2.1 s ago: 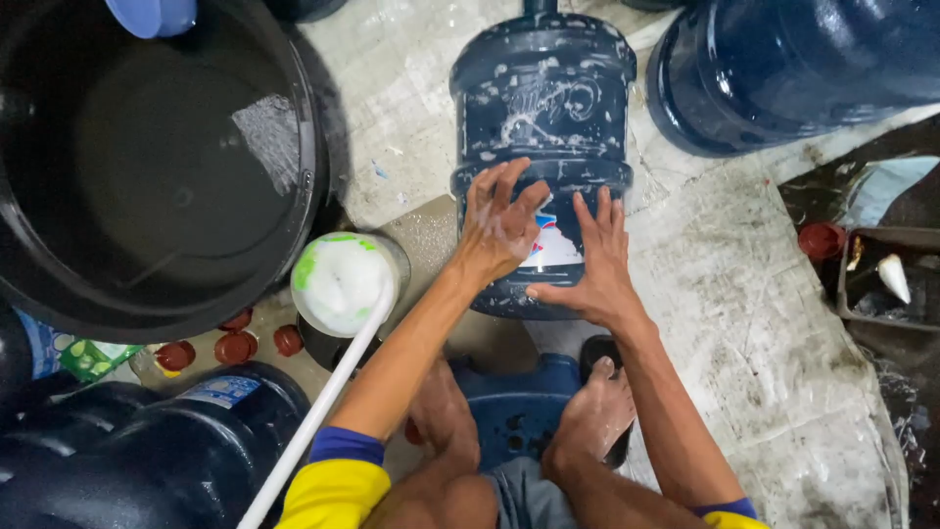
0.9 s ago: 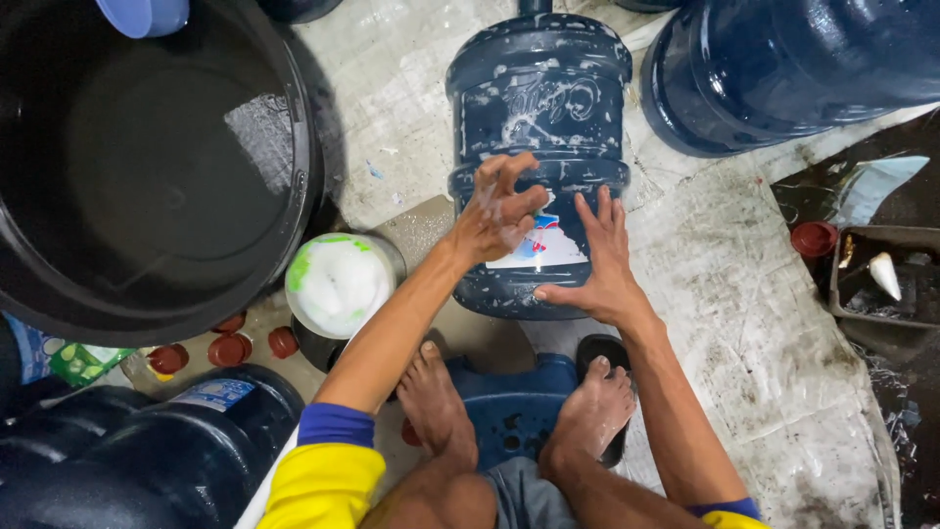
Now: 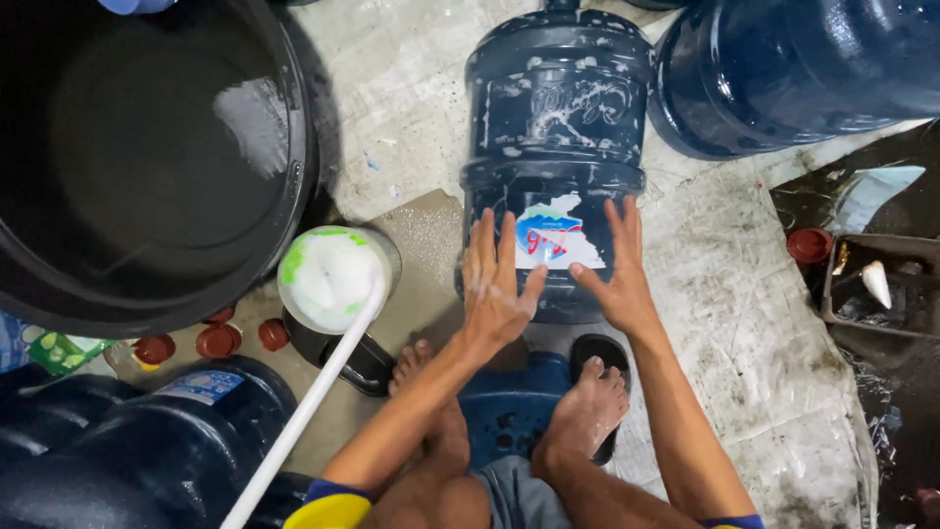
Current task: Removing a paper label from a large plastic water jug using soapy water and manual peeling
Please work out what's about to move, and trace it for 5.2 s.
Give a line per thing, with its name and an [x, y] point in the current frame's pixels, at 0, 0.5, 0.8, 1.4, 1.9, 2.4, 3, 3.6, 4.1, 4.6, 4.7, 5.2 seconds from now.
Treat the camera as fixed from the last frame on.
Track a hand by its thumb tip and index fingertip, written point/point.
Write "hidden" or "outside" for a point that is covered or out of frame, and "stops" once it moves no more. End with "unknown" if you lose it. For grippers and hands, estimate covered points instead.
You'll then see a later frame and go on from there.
soapy blue water jug with torn label: [555, 163] [571, 169] stops
left hand: [545, 270]/[511, 214] [512, 244]/[505, 218] [508, 243]/[510, 222] [509, 239]/[511, 220] [506, 227]/[505, 216] [511, 216]/[509, 221] [503, 222]/[501, 221] [506, 219]/[506, 216] [509, 221]/[504, 221] stops
right hand: [567, 269]/[608, 202] [551, 280]/[608, 219] stops

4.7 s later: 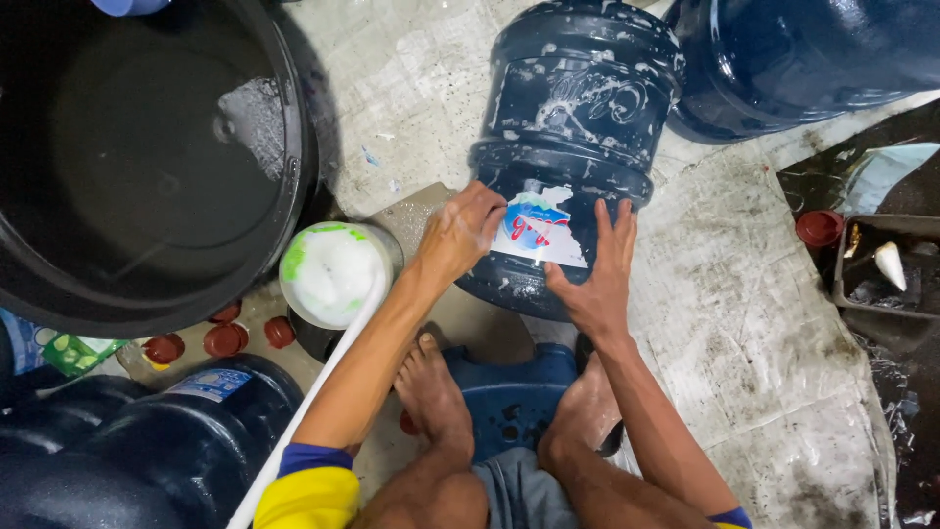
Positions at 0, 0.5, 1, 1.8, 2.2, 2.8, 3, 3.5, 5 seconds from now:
left hand: [505, 211]/[505, 208] [506, 216]/[497, 218] [497, 212]/[501, 202] [512, 220]/[508, 219] [561, 288]/[532, 253] [567, 291]/[538, 254] [568, 292]/[539, 255] [574, 293]/[545, 257] [558, 290]/[530, 250]
right hand: [543, 266]/[599, 203] [545, 267]/[599, 202] [545, 266]/[599, 202] [543, 268]/[597, 203] [535, 197]/[518, 195] [530, 181]/[530, 192] [530, 188]/[531, 196] [532, 195]/[543, 194] [553, 205]/[553, 195]

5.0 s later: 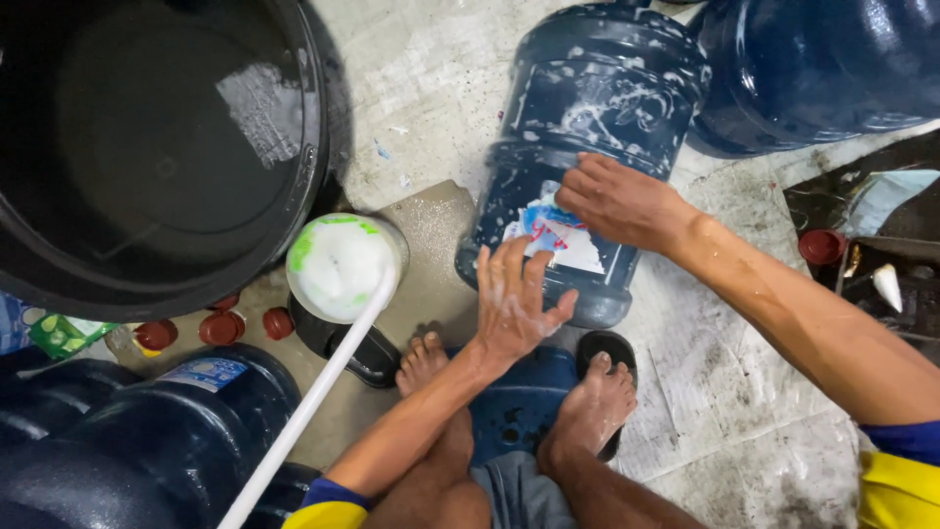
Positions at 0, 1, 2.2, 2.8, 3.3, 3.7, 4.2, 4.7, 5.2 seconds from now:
soapy blue water jug with torn label: [583, 160] [588, 162] [601, 165] stops
right hand: [573, 208]/[574, 198] [558, 200]/[551, 195] [602, 228]/[602, 223] [612, 179]/[613, 125] [580, 210]/[587, 210] [570, 197]/[579, 197] [593, 206]/[599, 200] [587, 205]/[584, 202] [580, 202]/[586, 197]

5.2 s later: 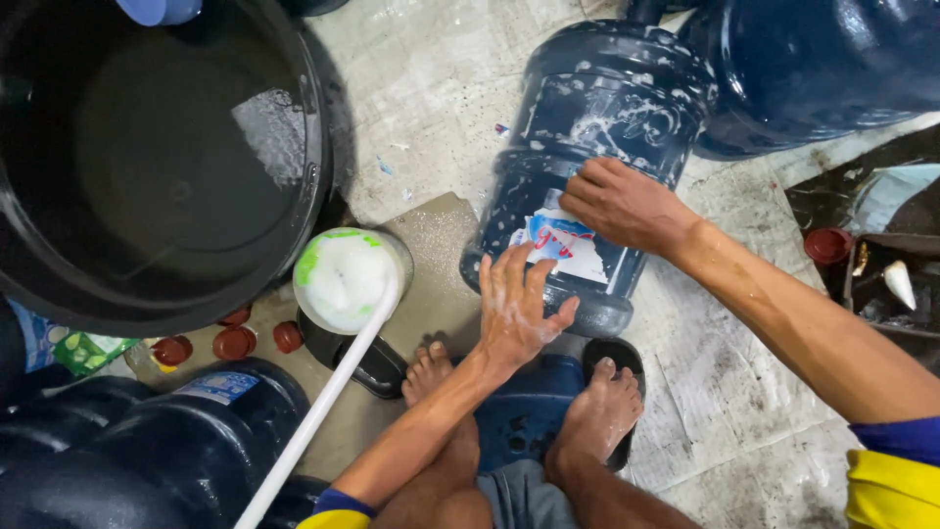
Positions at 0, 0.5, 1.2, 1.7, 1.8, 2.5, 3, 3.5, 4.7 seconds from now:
soapy blue water jug with torn label: [587, 172] [592, 173] [587, 170] [588, 170] [588, 169] [587, 170] [583, 167] [567, 165] [563, 163]
left hand: [578, 298]/[552, 261] [585, 301]/[559, 262] [580, 299]/[554, 261] [578, 297]/[553, 259] [580, 298]/[554, 259] [556, 289]/[538, 251] [510, 248]/[502, 210] [533, 266]/[512, 220] [508, 235]/[502, 218]
right hand: [574, 207]/[580, 202] [582, 214]/[586, 203] [595, 206]/[592, 197] [578, 200]/[573, 191] [576, 188]/[575, 170] [722, 254]/[821, 236] [617, 247]/[655, 235] [565, 267]/[647, 212] [556, 266]/[641, 207]

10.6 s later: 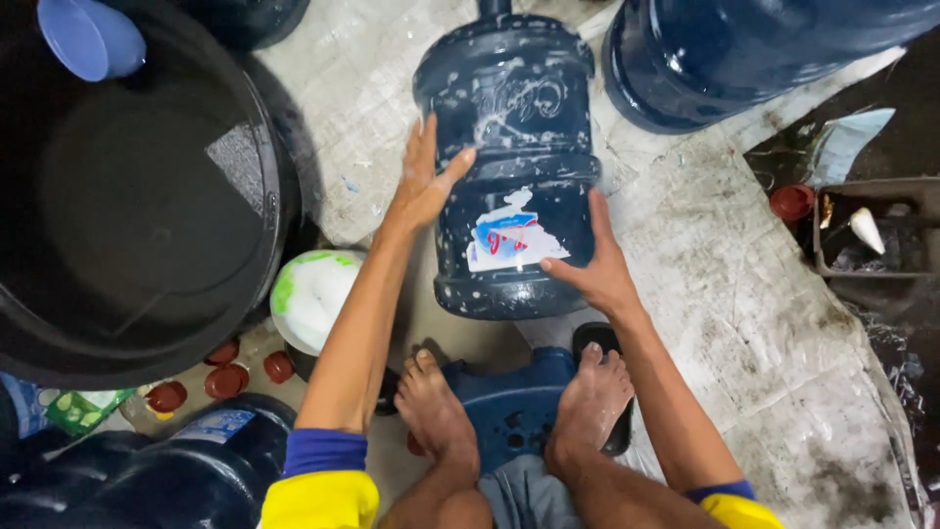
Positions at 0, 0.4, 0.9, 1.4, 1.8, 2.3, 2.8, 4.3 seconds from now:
soapy blue water jug with torn label: [511, 166] [511, 175] [531, 191] [537, 181] stops
left hand: [474, 156]/[430, 118] [457, 210]/[426, 195] [466, 252]/[479, 240] [430, 215]/[390, 177] [425, 211]/[384, 175] [430, 215]/[387, 176] [502, 209]/[457, 138] [501, 203]/[454, 147]
right hand: [536, 262]/[593, 189] [623, 238]/[628, 229] [652, 197]/[705, 173] [646, 163]/[706, 134] [597, 196]/[708, 138] [571, 201]/[701, 147] [573, 209]/[700, 155] [568, 211]/[693, 154]

